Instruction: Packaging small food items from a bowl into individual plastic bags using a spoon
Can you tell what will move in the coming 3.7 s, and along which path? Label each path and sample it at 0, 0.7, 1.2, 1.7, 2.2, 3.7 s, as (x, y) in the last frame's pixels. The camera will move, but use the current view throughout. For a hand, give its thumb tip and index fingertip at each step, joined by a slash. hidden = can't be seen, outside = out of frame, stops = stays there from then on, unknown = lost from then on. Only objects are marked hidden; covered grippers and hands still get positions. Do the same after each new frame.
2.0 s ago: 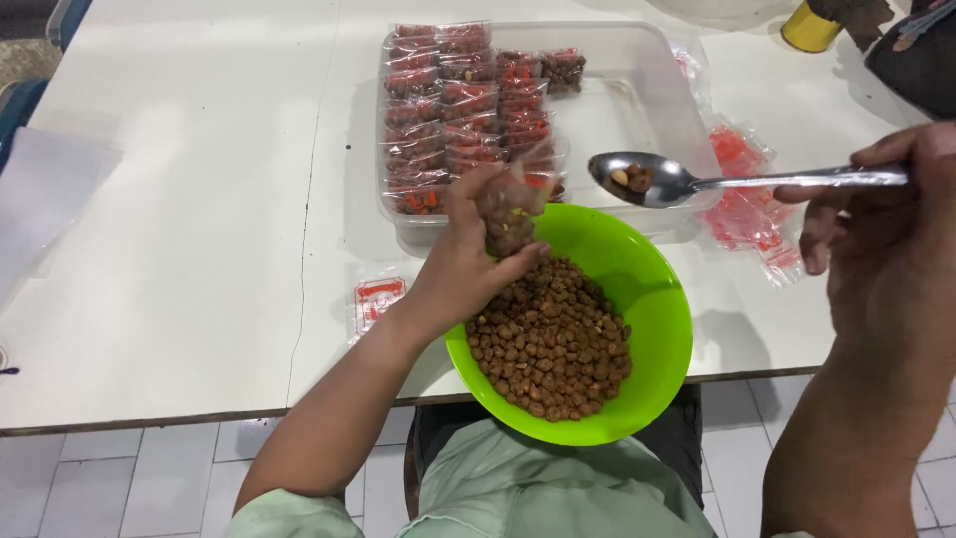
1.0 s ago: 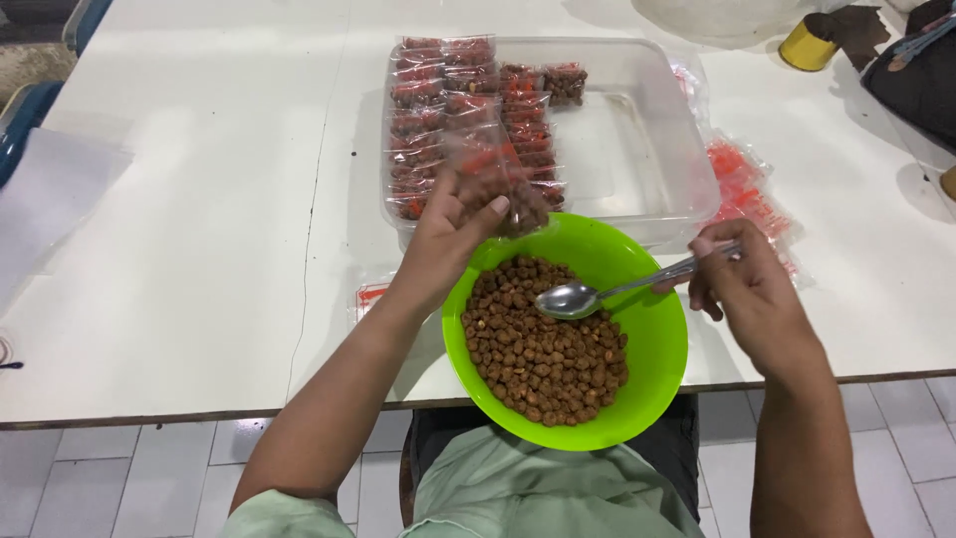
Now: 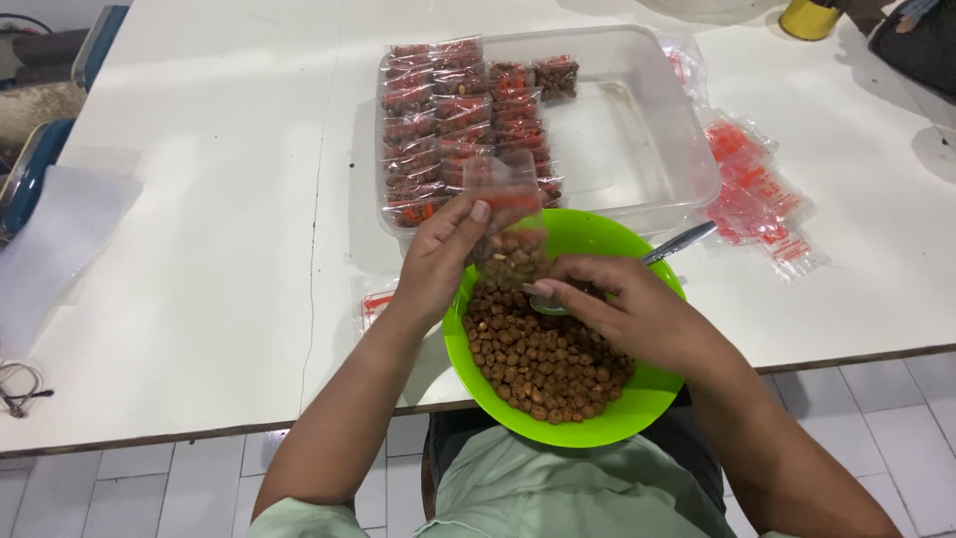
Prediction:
metal spoon: (651, 256) (651, 256) (651, 256) (624, 272) (666, 249) (645, 252)
clear plastic bag with red print: (506, 221) (610, 227) (578, 224) (492, 164) (503, 179) (499, 178)
left hand: (484, 200)/(527, 184) (451, 247)/(527, 162) (573, 283)/(593, 224) (497, 219)/(503, 173) (504, 225)/(506, 182) (507, 224)/(506, 192)
right hand: (546, 280)/(535, 295) (578, 261)/(586, 229) (584, 266)/(604, 240) (710, 208)/(699, 224) (732, 222)/(703, 229) (736, 206)/(711, 230)

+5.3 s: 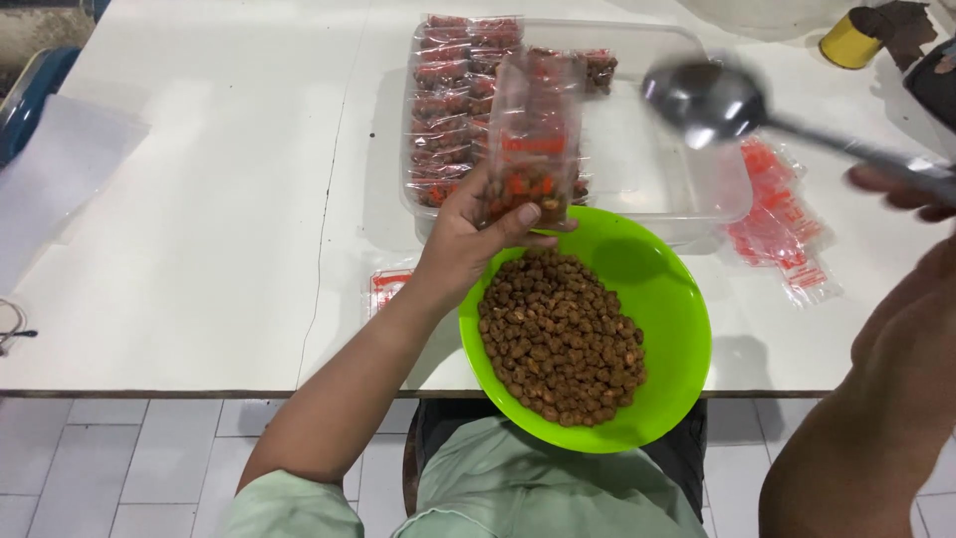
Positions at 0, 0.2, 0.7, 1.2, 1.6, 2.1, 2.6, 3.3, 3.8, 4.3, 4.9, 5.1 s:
metal spoon: hidden (733, 221) (669, 275) (690, 275) (704, 256) (764, 218) (790, 130) (657, 302) (690, 367) stops
clear plastic bag with red print: (532, 152) (537, 152) (539, 160) (539, 157) (540, 158) (559, 183) (573, 204) (523, 147) (636, 246) (646, 252) (650, 284) (637, 299)
left hand: (537, 213)/(541, 163) (530, 200)/(542, 163) (532, 199)/(544, 163) (534, 197)/(546, 164) (535, 200)/(545, 166) (549, 221)/(561, 185) (562, 241)/(577, 201) (508, 177)/(522, 156) (610, 290)/(632, 227) (623, 310)/(625, 268) (633, 322)/(629, 283) (622, 324)/(627, 301)

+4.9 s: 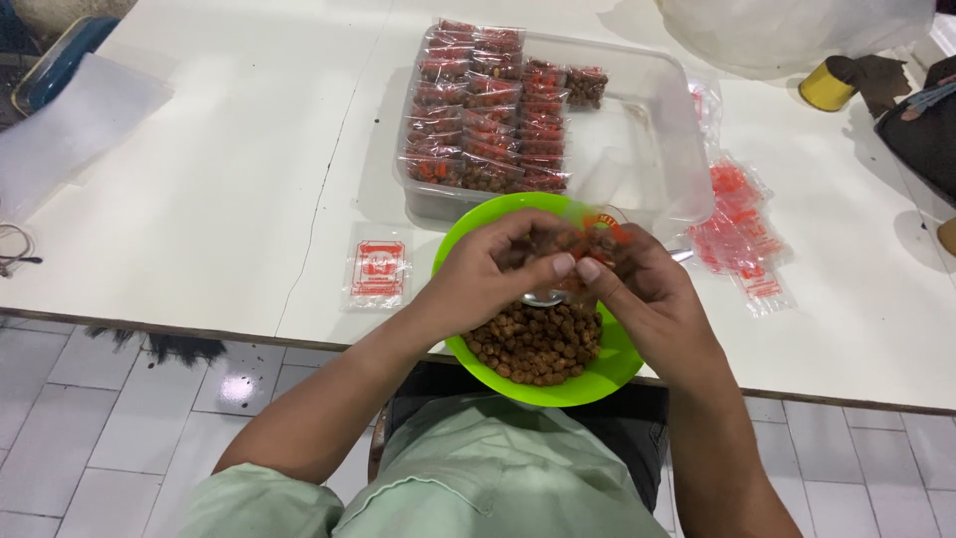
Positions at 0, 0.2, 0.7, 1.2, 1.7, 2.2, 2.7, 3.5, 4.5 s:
clear plastic bag with red print: (592, 239) (581, 255) (546, 310) (527, 342) (525, 332) (529, 305) (563, 234) (574, 222) (594, 223)
left hand: (570, 265)/(573, 237) (562, 269)/(572, 255) (531, 310)/(544, 290) (521, 334)/(539, 319) (513, 321)/(530, 311) (520, 304)/(524, 272) (533, 215)/(545, 207) (556, 195)/(566, 189) (579, 256)/(577, 211)
right hand: (587, 266)/(575, 240) (591, 272)/(572, 249) (567, 301)/(530, 284) (549, 302)/(500, 327) (554, 294)/(507, 314) (559, 280)/(537, 269) (611, 220)/(583, 205) (609, 202)/(599, 189) (633, 208)/(616, 178)

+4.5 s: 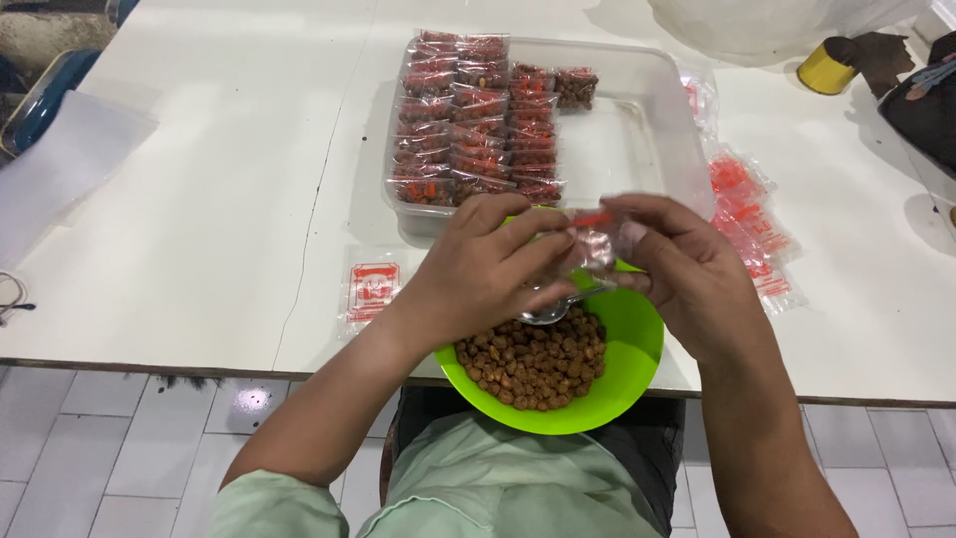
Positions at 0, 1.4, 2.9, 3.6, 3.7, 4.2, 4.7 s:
clear plastic bag with red print: (589, 250) (586, 80) (573, 108) stops
clear plastic bag with red print: (372, 290) (372, 290) (372, 290) (398, 261) (403, 255) (438, 215) (562, 298)
left hand: (575, 283)/(571, 237) (481, 144)/(506, 138) (528, 313)/(508, 310) (401, 302)/(388, 261) (394, 293)/(393, 257) (437, 343)/(447, 253) (547, 312)/(527, 217)
right hand: (629, 231)/(610, 199) (613, 94)/(609, 81) (579, 265)/(551, 254) (631, 431)/(609, 370) (639, 430)/(621, 371) (638, 389)/(583, 316) (602, 319)/(594, 298)

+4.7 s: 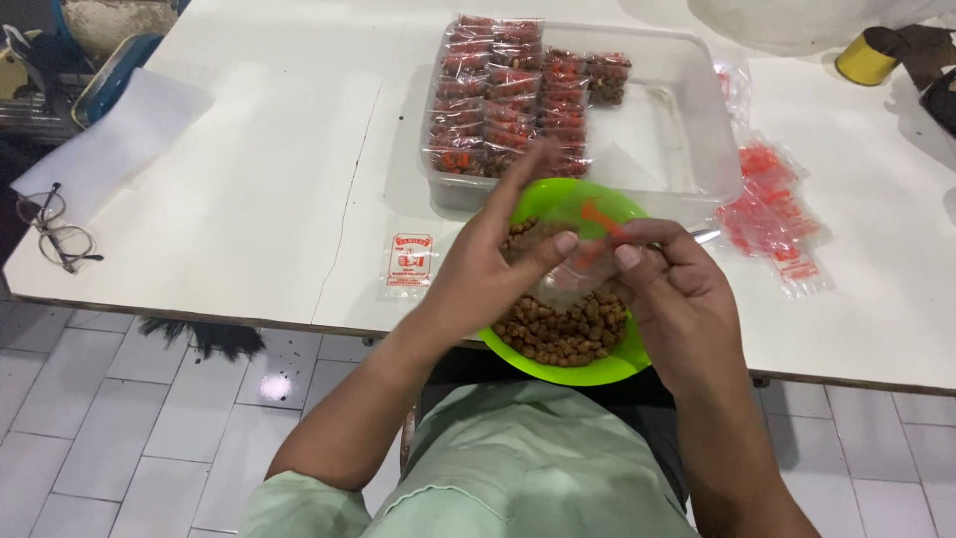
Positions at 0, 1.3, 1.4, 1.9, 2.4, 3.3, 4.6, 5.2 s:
metal spoon: (702, 236) (702, 236) (702, 236) (702, 236) (623, 248) (594, 243) (644, 220) (688, 179)
clear plastic bag with red print: (586, 247) (564, 265) (562, 261) (552, 218) (518, 211) (526, 199) (514, 192) (525, 216)
left hand: (573, 240)/(558, 154) (573, 249)/(583, 245) (574, 248)/(581, 243) (552, 206)/(562, 202) (501, 200)/(515, 204) (516, 190)/(523, 191) (494, 178)/(506, 177) (521, 204)/(529, 203)
right hand: (623, 255)/(617, 237) (634, 263)/(614, 266) (631, 275)/(613, 263) (781, 235)/(746, 251) (701, 226)/(677, 232) (621, 220)/(604, 237) (742, 212)/(715, 216) (843, 144)/(805, 160)

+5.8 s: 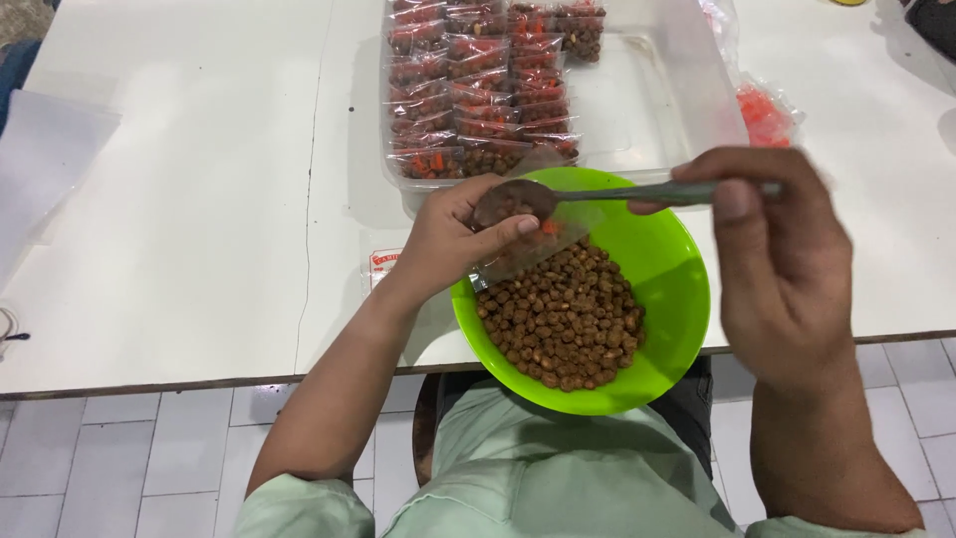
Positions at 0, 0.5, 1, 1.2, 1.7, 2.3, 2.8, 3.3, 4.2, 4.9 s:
metal spoon: (612, 193) (613, 220) (614, 237) (611, 237) (658, 233) (688, 203) (742, 170) (737, 172) (615, 186) (620, 206)
clear plastic bag with red print: (538, 236) (524, 211) (529, 213) (523, 214) (515, 208) (515, 208) (529, 226) (526, 228) (525, 221) (523, 213)
left hand: (531, 222)/(534, 198) (513, 204)/(518, 201) (513, 205)/(511, 198) (515, 205)/(510, 201) (499, 200)/(497, 205) (502, 202)/(501, 206) (522, 222)/(523, 213) (523, 225)/(523, 226) (484, 205)/(524, 178) (460, 192)/(516, 194)

